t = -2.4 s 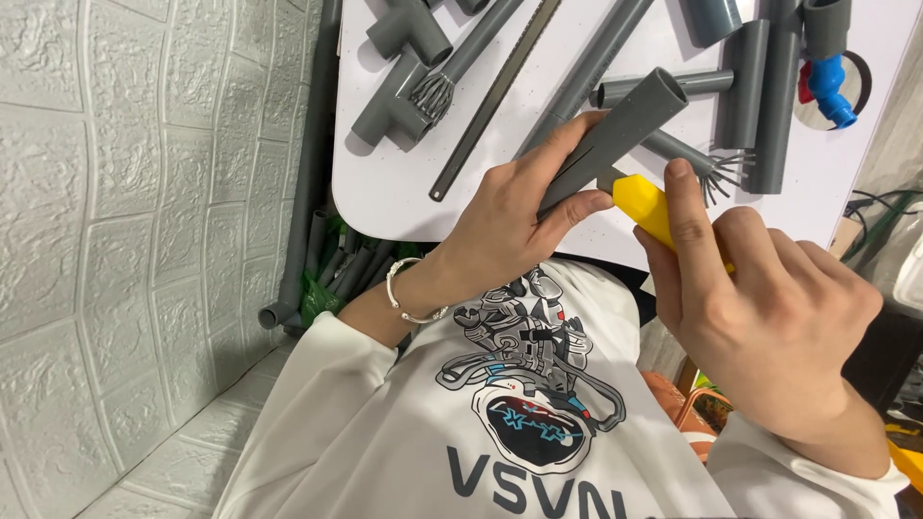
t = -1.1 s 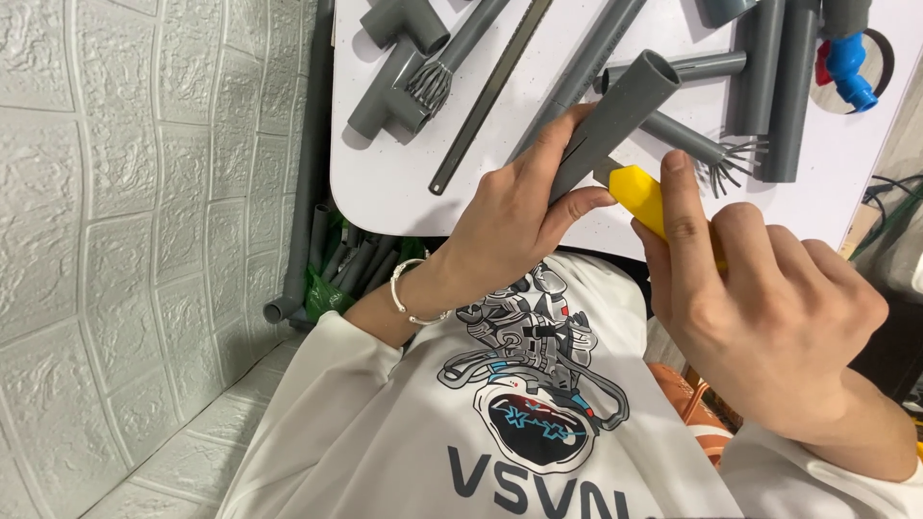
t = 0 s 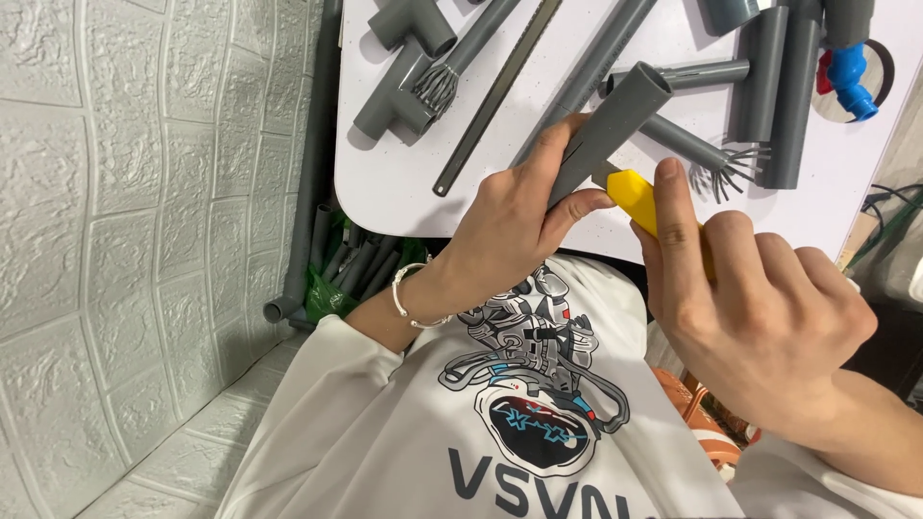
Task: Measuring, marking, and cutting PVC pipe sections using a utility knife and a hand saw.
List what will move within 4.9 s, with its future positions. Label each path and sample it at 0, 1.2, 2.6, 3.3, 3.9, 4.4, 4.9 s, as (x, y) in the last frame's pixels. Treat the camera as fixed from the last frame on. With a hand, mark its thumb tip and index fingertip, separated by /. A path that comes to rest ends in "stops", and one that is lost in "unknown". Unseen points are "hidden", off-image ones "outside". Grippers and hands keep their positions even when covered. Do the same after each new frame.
gray PVC pipe with a slit: (601, 140) (595, 150) (598, 160) (607, 151) (601, 142) stops
yellow utility knife: (655, 216) (657, 220) (687, 232) (691, 213) (677, 210) stops
left hand: (605, 196)/(580, 113) (610, 215)/(597, 136) (605, 223)/(601, 142) (613, 210)/(571, 153) (607, 199)/(566, 145) (608, 193)/(564, 137) (604, 193)/(562, 132)
right hand: (659, 183)/(686, 138) (648, 211)/(673, 151) (690, 222)/(700, 159) (697, 207)/(707, 135) (688, 200)/(685, 132) (684, 198)/(690, 130) (678, 181)/(687, 131)

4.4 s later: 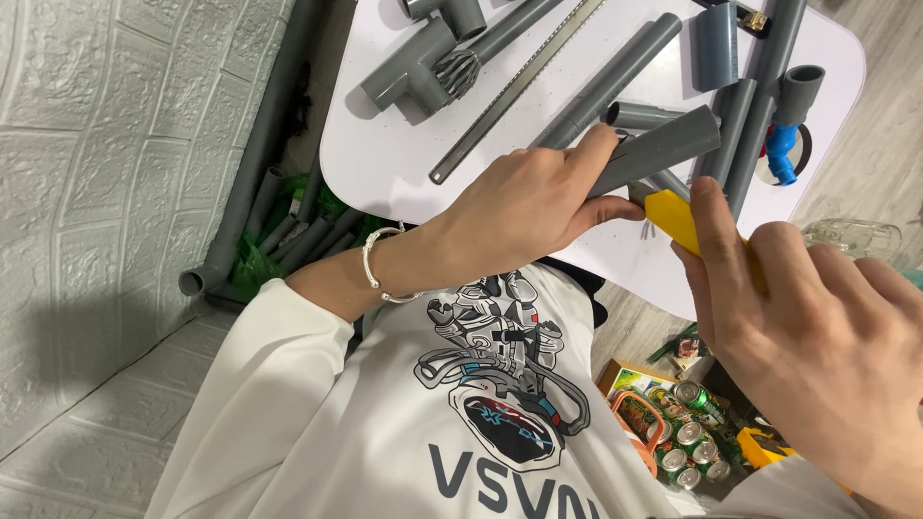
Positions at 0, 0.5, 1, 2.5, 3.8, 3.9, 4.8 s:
gray PVC pipe with a slit: (640, 157) (635, 157) (616, 140) (529, 181) (557, 199) (547, 192) (525, 165)
yellow utility knife: (695, 235) (692, 234) (731, 223) (659, 167) stops
left hand: (635, 212)/(601, 150) (629, 211)/(598, 145) (612, 178)/(598, 141) (470, 307)/(569, 188) (492, 336)/(567, 225) (534, 312)/(562, 235) (533, 205)/(515, 215)
right hand: (702, 227)/(721, 164) (697, 210)/(718, 164) (725, 205)/(746, 156) (542, 279)/(545, 268) (565, 298)/(562, 291) (583, 314)/(581, 308) (771, 286)/(761, 283)

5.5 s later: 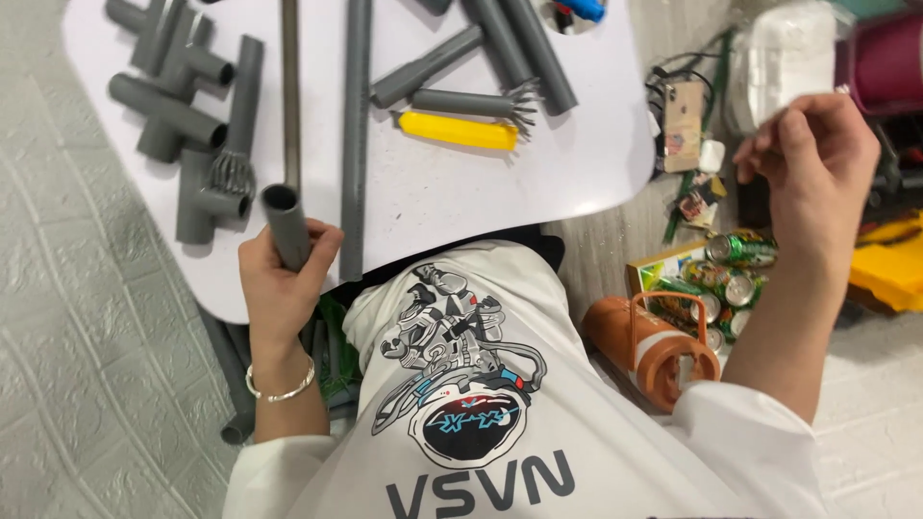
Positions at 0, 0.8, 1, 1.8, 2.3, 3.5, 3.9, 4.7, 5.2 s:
gray PVC pipe with a slit: (290, 235) (305, 204) (310, 209) stops
cigarette pack: (701, 199) hidden hidden (659, 211) (436, 209) (377, 241) (377, 242) (327, 262) (386, 246)
left hand: (333, 239)/(327, 234) (317, 221)/(282, 181) (324, 223)/(294, 187) (383, 274)/(383, 253) (457, 250)/(471, 233) (355, 240)/(382, 180) (351, 235)/(386, 178) (310, 256)/(351, 199) (385, 250)/(417, 185)
right hand: (789, 110)/(792, 113) (695, 170)/(698, 172) (699, 178)/(700, 185) (679, 216)/(672, 221) (479, 197)/(474, 200) (434, 218)/(429, 215) (437, 232)/(422, 222) (432, 294)/(432, 288) (475, 242)/(453, 235)

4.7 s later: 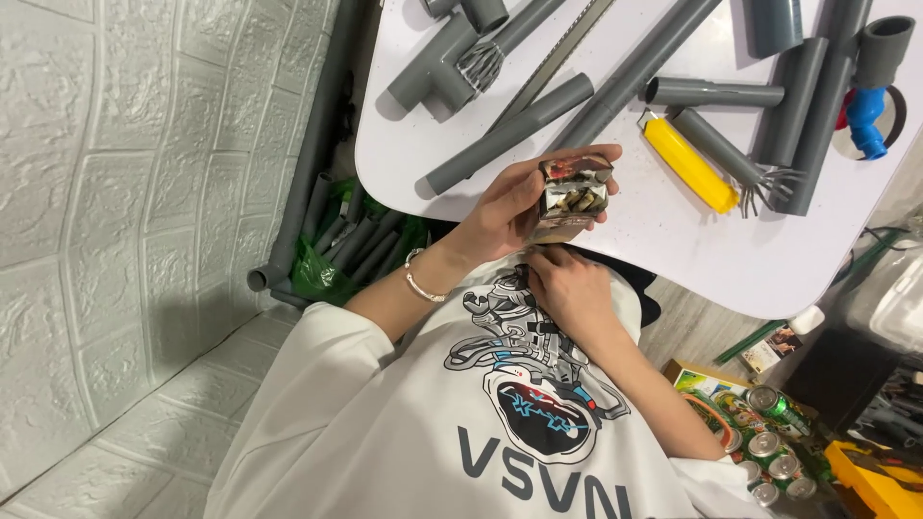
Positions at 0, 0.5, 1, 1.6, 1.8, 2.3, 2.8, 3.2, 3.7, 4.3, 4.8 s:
gray PVC pipe with a slit: (509, 134) (509, 134) (509, 134) (509, 134) (509, 134) (509, 134) (509, 134) (509, 134) (530, 129) (560, 130) (606, 133)
yellow utility knife: (689, 164) (689, 164) (689, 164) (689, 164) (689, 164) (689, 164) (689, 164) (689, 164) (689, 164) (707, 155) (715, 165)
cigarette pack: (571, 198) (641, 226) (693, 248) (750, 299) (762, 315) (886, 338) (793, 340) (714, 337) hidden hidden hidden
left hand: (533, 175)/(604, 153) (617, 224)/(673, 186) (675, 245)/(729, 199) (706, 309)/(757, 270) (723, 324)/(785, 299) (700, 345)/(766, 281) (619, 348)/(641, 319) (619, 335)/(639, 311) (552, 183)/(546, 156) (536, 158)/(550, 121) (575, 162)/(616, 132)
right hand: (532, 270)/(536, 265) (683, 273)/(681, 255) (709, 274)/(728, 246) (709, 319)/(758, 250) (734, 342)/(762, 277) (833, 360)/(872, 314) (760, 353)/(799, 357) (706, 348)/(745, 342) (675, 327)/(669, 318) (706, 178)/(729, 160) (723, 189)/(722, 173)

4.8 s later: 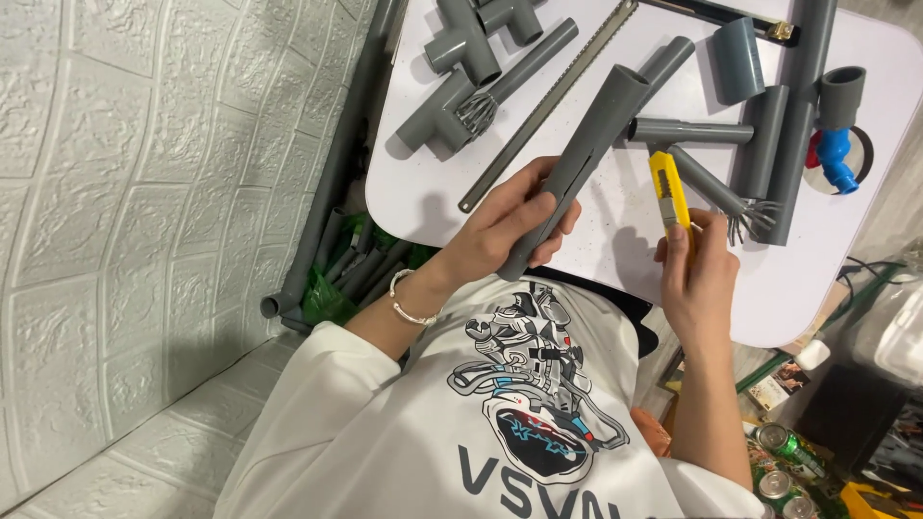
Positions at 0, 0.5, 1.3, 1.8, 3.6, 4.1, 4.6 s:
gray PVC pipe with a slit: (573, 173) (451, 119) (435, 164) (434, 166) (505, 123) (549, 158) (611, 203)
yellow utility knife: (672, 205) (659, 203) (632, 204) stops
long metal saw blade: (549, 105) (549, 105) (549, 105) (500, 119) hidden (733, 285) (765, 313)
left hand: (544, 196)/(581, 173) (444, 136)/(485, 120) (365, 273)/(471, 190) (359, 276)/(464, 209) (521, 182)/(509, 135) (547, 201)/(544, 172) (602, 236)/(588, 226)
right hand: (683, 227)/(683, 213) (658, 213)/(675, 208) (487, 227)/(494, 237) (438, 253)/(456, 227) unknown

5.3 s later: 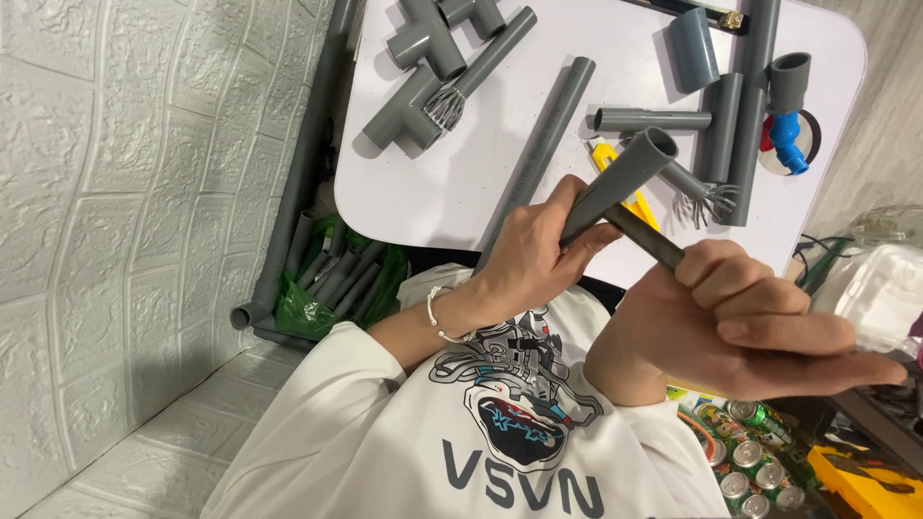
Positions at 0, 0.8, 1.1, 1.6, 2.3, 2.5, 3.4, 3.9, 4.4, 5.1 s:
gray PVC pipe with a slit: (611, 189) (618, 189) (630, 192) (606, 183) (624, 211) (622, 197) (532, 178) (539, 171) (515, 162) (519, 124)
long metal saw blade: (750, 310) (739, 296) (756, 295) (738, 272) (783, 273) (784, 275) (847, 267) (779, 278) (712, 246) (576, 297)
left hand: (615, 228)/(583, 208) (618, 233)/(591, 211) (626, 238)/(599, 210) (614, 233)/(580, 206) (604, 238)/(588, 218) (606, 239)/(584, 211) (503, 134)/(582, 121) (517, 144)/(565, 111) (540, 167)/(546, 94) (584, 149)/(554, 92)
right hand: (861, 403)/(745, 348) (865, 392)/(755, 340) (894, 386)/(790, 344) (865, 323)/(745, 306) outside/(841, 311) (918, 270)/(830, 294) (828, 233)/(710, 200) (729, 224)/(708, 203) (772, 263)/(748, 245) (617, 270)/(619, 184)

